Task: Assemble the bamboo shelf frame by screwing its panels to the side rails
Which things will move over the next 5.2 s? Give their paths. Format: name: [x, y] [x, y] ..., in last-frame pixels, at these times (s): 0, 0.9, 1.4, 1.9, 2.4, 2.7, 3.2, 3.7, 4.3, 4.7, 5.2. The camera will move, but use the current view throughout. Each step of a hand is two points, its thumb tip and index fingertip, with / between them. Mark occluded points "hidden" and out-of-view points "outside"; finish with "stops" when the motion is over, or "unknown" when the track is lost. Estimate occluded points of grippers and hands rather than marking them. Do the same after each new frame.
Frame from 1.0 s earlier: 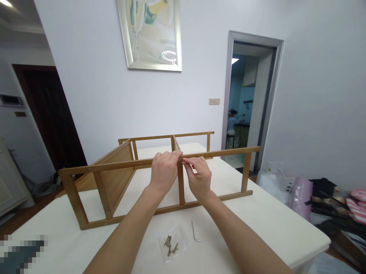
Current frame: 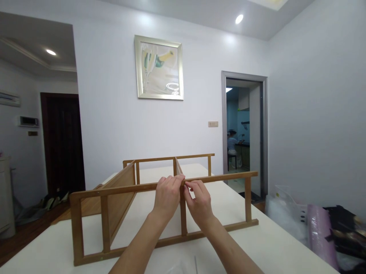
left hand: [178, 182]/[185, 177] [179, 182]/[185, 178] [175, 185]/[185, 177] [186, 185]/[186, 178] [186, 184]/[183, 181] [186, 183]/[184, 184] [185, 183]/[186, 184] [184, 185]/[187, 178] [185, 184]/[185, 184] stops
right hand: [187, 186]/[184, 185] [185, 184]/[185, 190] [188, 196]/[192, 205] [196, 198]/[198, 207] [194, 204]/[196, 211] [194, 204]/[196, 212] [193, 204]/[195, 212] [193, 205]/[195, 213] [192, 205]/[195, 213] [188, 201]/[191, 209] [187, 210]/[189, 208]

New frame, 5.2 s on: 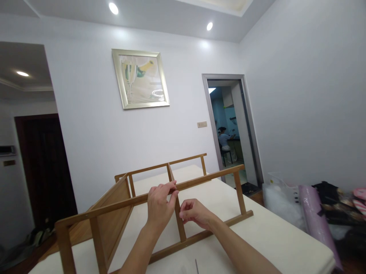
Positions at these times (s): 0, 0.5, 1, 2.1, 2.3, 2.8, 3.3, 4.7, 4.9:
right hand: [181, 213]/[183, 212] [179, 216]/[184, 218] [179, 213]/[187, 222] [182, 222]/[184, 228] stops

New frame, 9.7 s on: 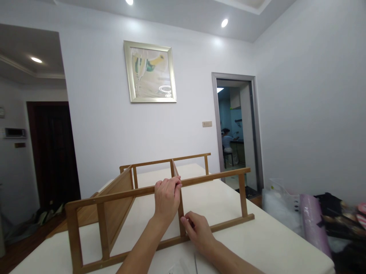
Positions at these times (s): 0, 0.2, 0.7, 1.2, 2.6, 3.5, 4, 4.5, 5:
small metal screw: [180, 183] [180, 184] [181, 184] [180, 185] [167, 157] stops
small metal screw: hidden hidden hidden hidden outside outside [184, 258] [196, 244] [196, 236]
left hand: [178, 183]/[181, 183] [177, 183]/[181, 183] [179, 184]/[181, 185] [177, 183]/[181, 183] [172, 240]/[177, 239] [177, 239]/[177, 236] [179, 240]/[178, 243] [177, 237]/[175, 240] [180, 237]/[177, 237]
right hand: [183, 217]/[186, 225] [183, 217]/[186, 226] [183, 217]/[185, 225] [183, 217]/[185, 225] outside [182, 273]/outside [189, 259]/[184, 263] [198, 247]/[195, 249] [199, 253]/[193, 251]

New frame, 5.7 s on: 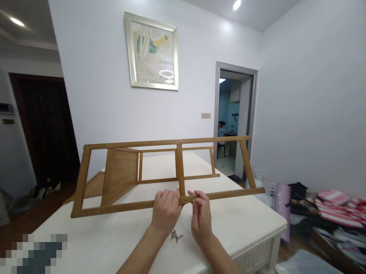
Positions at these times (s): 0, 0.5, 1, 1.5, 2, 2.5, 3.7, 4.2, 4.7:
small metal screw: [193, 197] [195, 196] [194, 194] [194, 194] [198, 200] [192, 199] [185, 198] stops
left hand: [182, 197]/[180, 190] [183, 199]/[180, 190] [185, 209]/[179, 217] [178, 199]/[181, 189] [173, 196]/[179, 190] stops
right hand: [197, 204]/[193, 201] [199, 201]/[194, 199] [198, 198]/[193, 197] [197, 199]/[192, 196] [203, 204]/[198, 201] [196, 205]/[193, 199] [187, 200]/[186, 200] [186, 197]/[184, 199] [187, 199]/[187, 192]

